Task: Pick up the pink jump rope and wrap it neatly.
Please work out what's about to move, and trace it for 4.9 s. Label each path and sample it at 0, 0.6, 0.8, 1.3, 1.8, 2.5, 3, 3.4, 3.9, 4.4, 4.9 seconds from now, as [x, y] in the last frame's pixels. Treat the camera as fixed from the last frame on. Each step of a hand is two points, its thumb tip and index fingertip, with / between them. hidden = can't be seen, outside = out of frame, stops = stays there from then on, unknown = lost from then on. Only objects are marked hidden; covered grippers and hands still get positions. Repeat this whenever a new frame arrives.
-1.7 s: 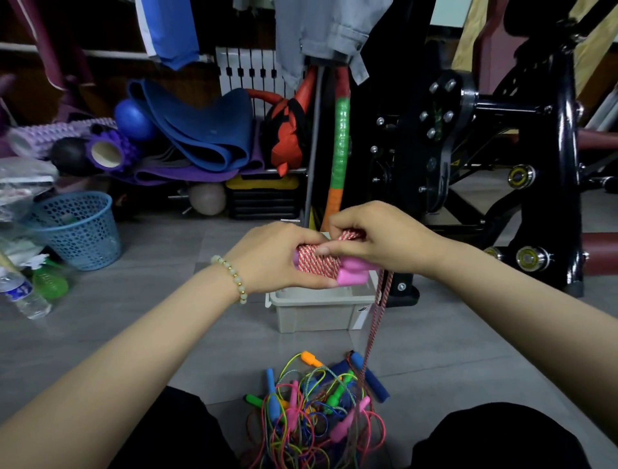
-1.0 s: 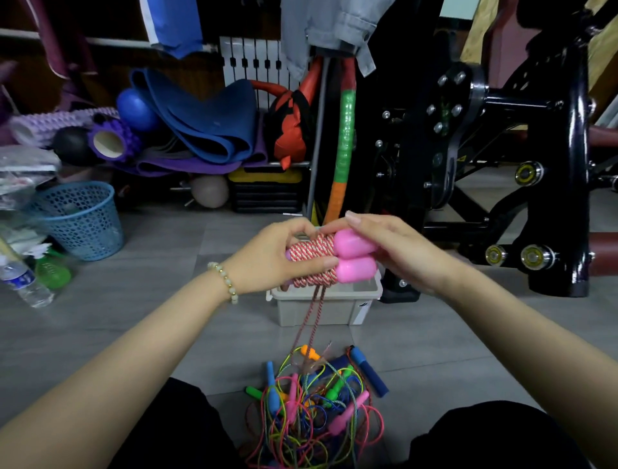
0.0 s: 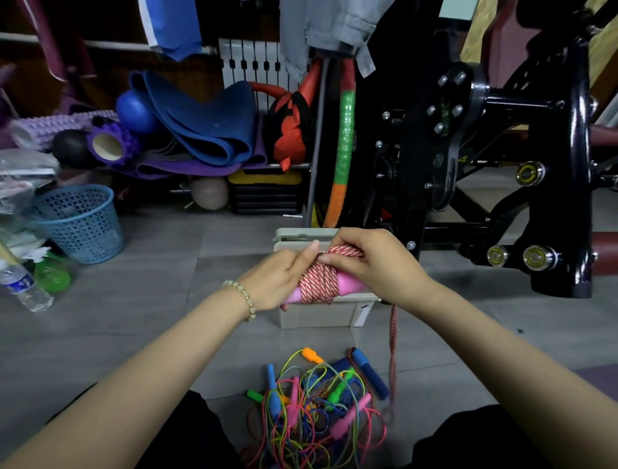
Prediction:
pink-handled jump rope with red-and-white cord: [323, 281] [334, 278] [342, 284] [330, 289] [324, 275] [323, 248] [323, 282] [328, 281] [340, 287] [369, 293] [394, 270]
left hand: [321, 244]/[310, 286] [344, 284]/[330, 265] [342, 295]/[341, 261] [338, 290]/[318, 271] [324, 259]/[308, 244] [325, 238]/[319, 236] [321, 257]/[324, 265] [335, 286]/[332, 253] [342, 284]/[330, 264] [370, 277]/[363, 279] [384, 255]/[385, 234]
right hand: [320, 256]/[331, 259] [327, 253]/[353, 263] [325, 255]/[361, 272] [326, 265]/[315, 261] [324, 280]/[314, 268] [324, 267]/[302, 278] [321, 259]/[330, 274] [323, 253]/[331, 262] [324, 256]/[346, 264] [357, 244]/[347, 248] [424, 255]/[375, 252]

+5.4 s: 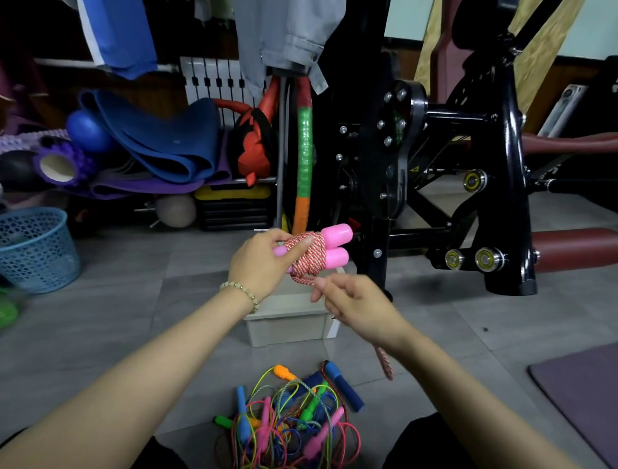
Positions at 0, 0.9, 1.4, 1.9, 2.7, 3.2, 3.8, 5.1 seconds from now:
pink-handled jump rope with red-and-white cord: [313, 254] [316, 316] [313, 332] [306, 310] [308, 288] [272, 285] [286, 287] [281, 293]
left hand: [313, 237]/[299, 246] [317, 311]/[319, 291] [314, 319]/[320, 306] [297, 283]/[294, 308] [322, 303]/[307, 272] [258, 264]/[292, 283] [263, 264]/[294, 301] [291, 290]/[282, 257]
right hand: [316, 278]/[310, 298] [306, 281]/[319, 292] [296, 292]/[314, 312] [317, 288]/[297, 278] [313, 291]/[296, 307] [310, 301]/[307, 317] [302, 256]/[297, 270] [297, 283]/[298, 292]

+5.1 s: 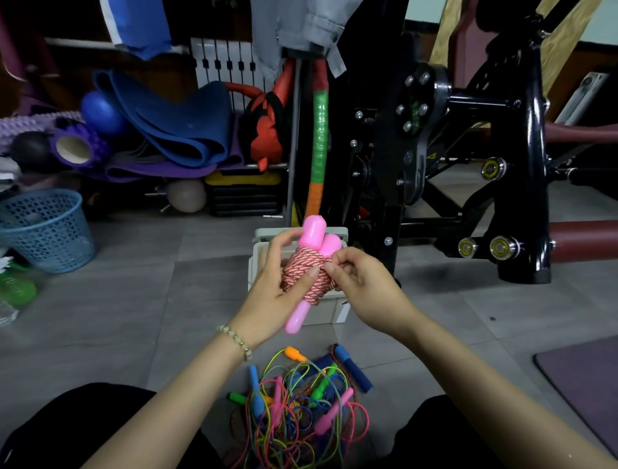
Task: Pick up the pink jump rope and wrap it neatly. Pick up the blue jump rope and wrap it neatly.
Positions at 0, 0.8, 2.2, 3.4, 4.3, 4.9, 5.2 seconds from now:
pink-handled jump rope with red-and-white cord: [309, 272] [307, 288] [299, 290] [294, 291] [323, 311] [389, 320] [387, 332]
left hand: [319, 268]/[311, 237] [320, 274]/[321, 271] [303, 273]/[312, 272] [311, 260]/[310, 277] [326, 281]/[335, 296] [328, 323]/[322, 324] [339, 334]/[328, 331]
right hand: [324, 263]/[325, 272] [323, 279]/[319, 272] [310, 279]/[311, 271] [303, 290]/[306, 301] [324, 311]/[323, 306] [388, 316]/[387, 324] [385, 328]/[389, 337]

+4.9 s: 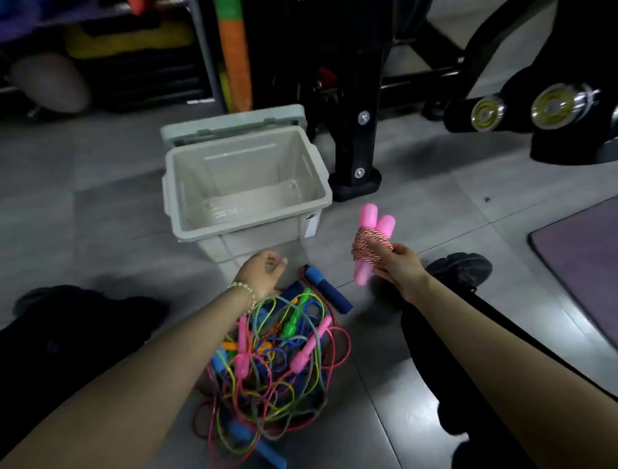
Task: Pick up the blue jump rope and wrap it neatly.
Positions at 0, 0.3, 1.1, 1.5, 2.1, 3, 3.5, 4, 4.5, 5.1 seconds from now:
pink-handled jump rope with red-and-white cord: [371, 244] [368, 246] [356, 251] stops
blue foam-handled jump rope with red cord: [326, 289] [326, 289] [326, 289] [329, 302] [279, 280] [140, 450] outside [11, 332] [86, 367] outside
left hand: [285, 260]/[280, 260] [307, 259]/[294, 255] [317, 272]/[311, 269] [313, 283]/[309, 287] [338, 245]/[324, 255] [259, 280]/[243, 307] unknown
right hand: [368, 240]/[367, 249] [364, 242]/[369, 251] [359, 256]/[366, 261] [325, 297]/[327, 297] [367, 218]/[336, 220] unknown

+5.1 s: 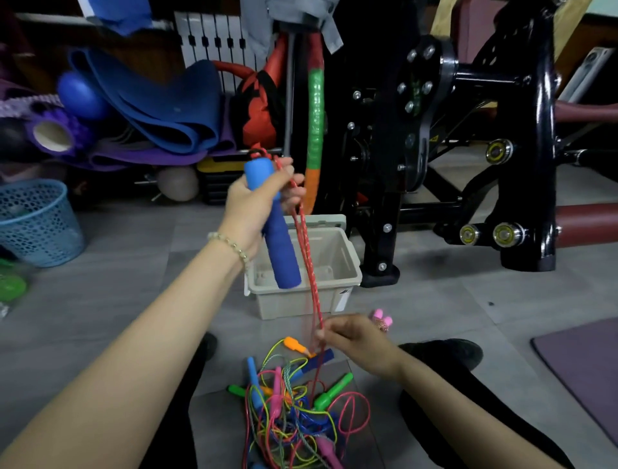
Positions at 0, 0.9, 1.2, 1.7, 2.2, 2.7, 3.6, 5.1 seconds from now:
blue foam-handled jump rope with red cord: [273, 222] [297, 288] [292, 278] [289, 311] [275, 257] [287, 302] [276, 311] [308, 316]
left hand: [290, 167]/[291, 162] [332, 251]/[324, 231] [325, 235]/[320, 235] [317, 261]/[320, 264] [303, 211]/[296, 201] [329, 278]/[318, 269] [312, 285]/[304, 277] [339, 288]/[336, 279]
right hand: [317, 329]/[313, 341] [341, 223]/[328, 230] [327, 256]/[310, 267] [348, 214]/[342, 217] [313, 288]/[300, 294] [334, 206]/[325, 213] [349, 217]/[337, 221] [339, 219]/[324, 228]

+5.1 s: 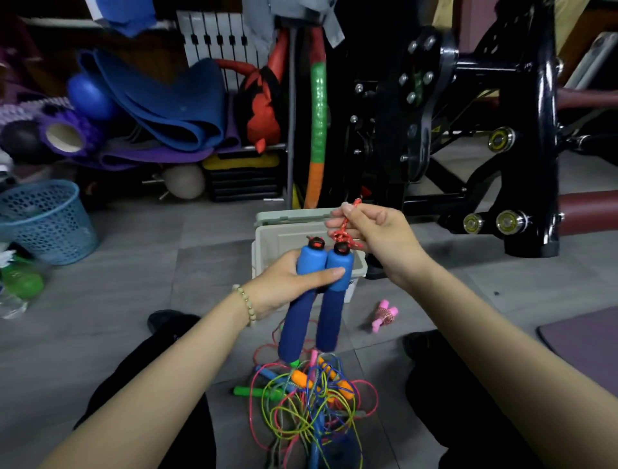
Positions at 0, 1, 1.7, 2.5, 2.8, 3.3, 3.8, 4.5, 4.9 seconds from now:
blue foam-handled jump rope with red cord: [317, 298] [313, 254] [327, 282] [330, 280] [330, 283] [327, 277] [331, 270] [322, 268] [286, 238]
left hand: [345, 271]/[342, 263] [329, 248]/[334, 245] [346, 287]/[353, 269] [355, 292]/[345, 249] [353, 291]/[355, 281] [347, 310]/[352, 291] [350, 307]/[348, 294] [341, 300]/[343, 288] [308, 261]/[313, 257]
right hand: [344, 206]/[330, 215] [328, 271]/[324, 273] [318, 253]/[328, 210] [318, 248]/[326, 199] [319, 253]/[328, 205] [318, 249]/[329, 200] [322, 241]/[334, 196] [313, 266]/[310, 253] [323, 268]/[315, 283]

